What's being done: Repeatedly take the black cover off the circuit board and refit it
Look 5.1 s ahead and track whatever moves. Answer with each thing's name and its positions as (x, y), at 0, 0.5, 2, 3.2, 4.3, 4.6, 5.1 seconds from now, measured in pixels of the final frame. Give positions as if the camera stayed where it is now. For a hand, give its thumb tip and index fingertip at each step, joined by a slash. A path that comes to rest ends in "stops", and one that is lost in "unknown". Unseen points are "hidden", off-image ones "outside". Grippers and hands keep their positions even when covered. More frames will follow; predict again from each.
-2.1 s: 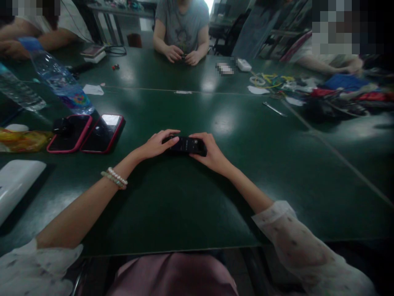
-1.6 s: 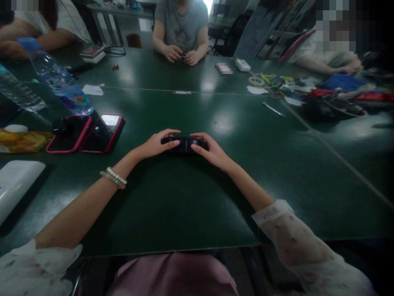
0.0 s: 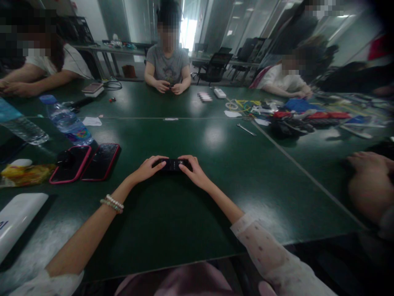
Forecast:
black plastic cover: (173, 165) (174, 165) (181, 156) (172, 170) stops
left hand: (165, 163)/(167, 159) (167, 169)/(166, 157) (165, 172)/(166, 160) (165, 166)/(168, 160) stops
right hand: (180, 165)/(178, 159) (177, 174)/(178, 160) (182, 166)/(186, 150) (176, 174)/(175, 160) (178, 170)/(175, 165) stops

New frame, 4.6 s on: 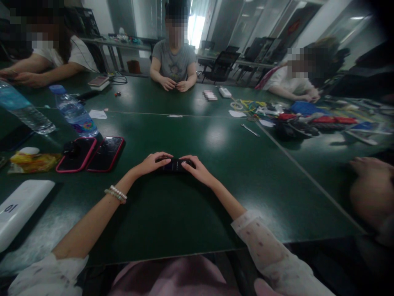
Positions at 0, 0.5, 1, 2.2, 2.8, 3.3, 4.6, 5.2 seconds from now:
black plastic cover: (176, 165) (176, 164) (178, 162) (196, 149) (177, 162) (176, 165) (175, 165) (177, 160)
left hand: (169, 160)/(172, 157) (168, 160)/(171, 157) (168, 160)/(171, 154) (171, 168)/(172, 156) (171, 169)/(171, 152) (169, 161)/(172, 157) (169, 160)/(171, 155) (170, 170)/(171, 154)
right hand: (182, 164)/(180, 160) (182, 163)/(180, 158) (180, 171)/(180, 156) (196, 154)/(201, 145) (181, 169)/(180, 156) (178, 173)/(179, 157) (179, 166)/(179, 160) (181, 161)/(181, 157)

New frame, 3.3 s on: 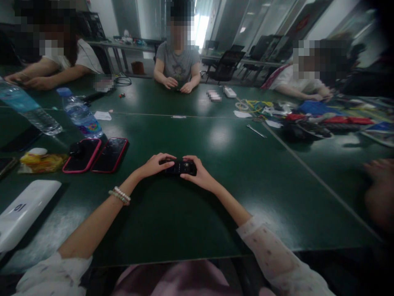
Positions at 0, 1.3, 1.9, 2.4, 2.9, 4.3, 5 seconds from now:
black plastic cover: (180, 168) (179, 167) (181, 163) (180, 163) (196, 148) (192, 150) (180, 165)
left hand: (173, 163)/(176, 159) (173, 162)/(175, 157) (174, 173)/(175, 156) (173, 172)/(174, 156) (173, 171)/(175, 155) (173, 170)/(174, 156) (172, 160)/(174, 154)
right hand: (182, 175)/(183, 159) (184, 168)/(183, 162) (186, 164)/(185, 159) (183, 173)/(185, 158) (197, 156)/(203, 147) (194, 159)/(201, 147) (183, 173)/(183, 159)

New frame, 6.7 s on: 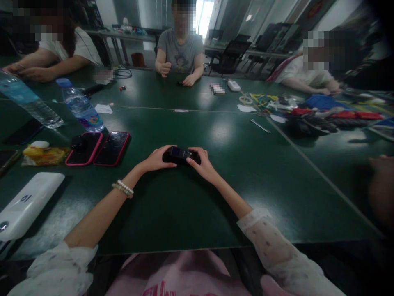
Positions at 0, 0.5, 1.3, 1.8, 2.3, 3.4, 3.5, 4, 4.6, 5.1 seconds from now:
black plastic cover: (184, 155) (194, 146) (203, 146) (190, 149) (182, 159) (182, 161) (183, 161) (183, 162) (184, 160) (184, 158)
left hand: (176, 166)/(177, 147) (175, 164)/(176, 147) (175, 165)/(177, 149) (174, 164)/(175, 149) (174, 155)/(176, 147) (175, 156)/(179, 151) (175, 155)/(178, 151) (175, 157)/(179, 152) (174, 153)/(178, 149) (175, 158)/(176, 146)
right hand: (187, 160)/(187, 150) (194, 154)/(200, 144) (202, 151)/(210, 142) (192, 157)/(196, 144) (184, 168)/(185, 154) (186, 167)/(185, 154) (186, 167)/(185, 155) (186, 167)/(184, 157) (185, 164)/(185, 155) (185, 166)/(187, 153)

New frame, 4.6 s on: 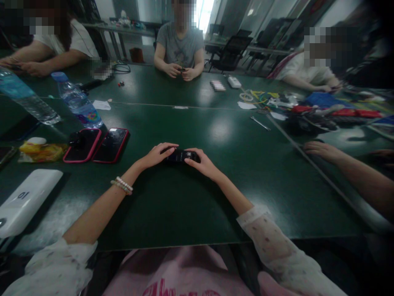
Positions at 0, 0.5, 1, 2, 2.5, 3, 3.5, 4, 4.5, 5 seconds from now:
black plastic cover: (183, 156) (184, 154) (202, 142) (200, 144) (186, 151) (183, 157) stops
left hand: (174, 149)/(178, 146) (175, 155)/(176, 143) (176, 162)/(177, 143) (174, 162)/(176, 146) (175, 162)/(174, 146) (171, 146)/(176, 145) (174, 151)/(177, 147) (176, 157)/(178, 147) (176, 157)/(179, 151) (175, 153)/(178, 149)
right hand: (185, 161)/(185, 152) (184, 163)/(187, 149) (202, 148)/(207, 140) (200, 151)/(205, 142) (187, 160)/(191, 146) (186, 164)/(185, 152) (183, 164)/(185, 150) (186, 164)/(186, 152) stops

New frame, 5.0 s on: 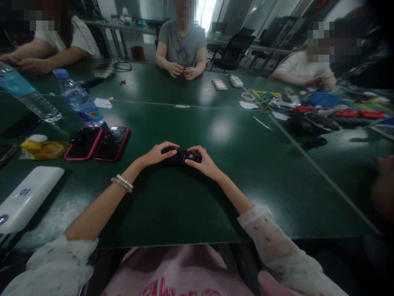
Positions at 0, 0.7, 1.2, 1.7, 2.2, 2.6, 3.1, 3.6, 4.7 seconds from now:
black plastic cover: (185, 156) (185, 152) (198, 139) (204, 143) (204, 144) (204, 144) (193, 147) (186, 155) (185, 157)
left hand: (176, 152)/(179, 148) (177, 164)/(179, 145) (175, 159)/(178, 143) (175, 158)/(179, 145) (174, 160)/(179, 146) (174, 160)/(178, 146) (173, 163)/(177, 141) (176, 153)/(179, 142) (178, 156)/(180, 148)
right hand: (186, 161)/(189, 152) (187, 156)/(190, 145) (198, 148)/(209, 137) (202, 149)/(211, 142) (203, 151)/(211, 142) (203, 150)/(210, 141) (194, 154)/(201, 142) (187, 163)/(188, 150) (188, 160)/(188, 152)

